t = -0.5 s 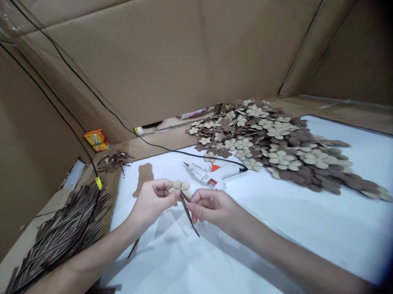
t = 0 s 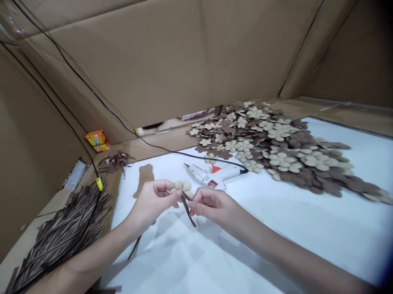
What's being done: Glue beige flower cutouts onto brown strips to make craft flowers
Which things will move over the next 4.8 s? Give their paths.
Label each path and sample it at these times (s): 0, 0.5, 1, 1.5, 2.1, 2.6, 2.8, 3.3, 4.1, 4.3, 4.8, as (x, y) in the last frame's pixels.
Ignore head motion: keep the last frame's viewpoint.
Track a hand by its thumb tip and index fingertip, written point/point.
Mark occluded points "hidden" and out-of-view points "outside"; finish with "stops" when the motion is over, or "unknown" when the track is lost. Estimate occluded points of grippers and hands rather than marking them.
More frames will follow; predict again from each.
beige flower with brown strips: (182, 192) (180, 193) (179, 192) (176, 189) (180, 191) (177, 188) (173, 185) (171, 182) (169, 181) (169, 180) (172, 183)
left hand: (186, 191)/(183, 195) (187, 192)/(182, 197) (184, 189)/(183, 195) (180, 185)/(179, 192) (184, 187)/(181, 196) (181, 185)/(177, 194) (176, 179)/(173, 189) (174, 177)/(171, 187) (173, 175)/(168, 186) (173, 175)/(167, 185) (175, 179)/(173, 186)
right hand: (187, 201)/(194, 210) (187, 203)/(193, 212) (188, 201)/(193, 214) (187, 202)/(194, 215) (187, 205)/(186, 207) (184, 214)/(190, 223) (182, 218)/(186, 222) (184, 208)/(181, 216) (185, 205)/(183, 214) (185, 204)/(183, 214) (182, 211)/(185, 225)

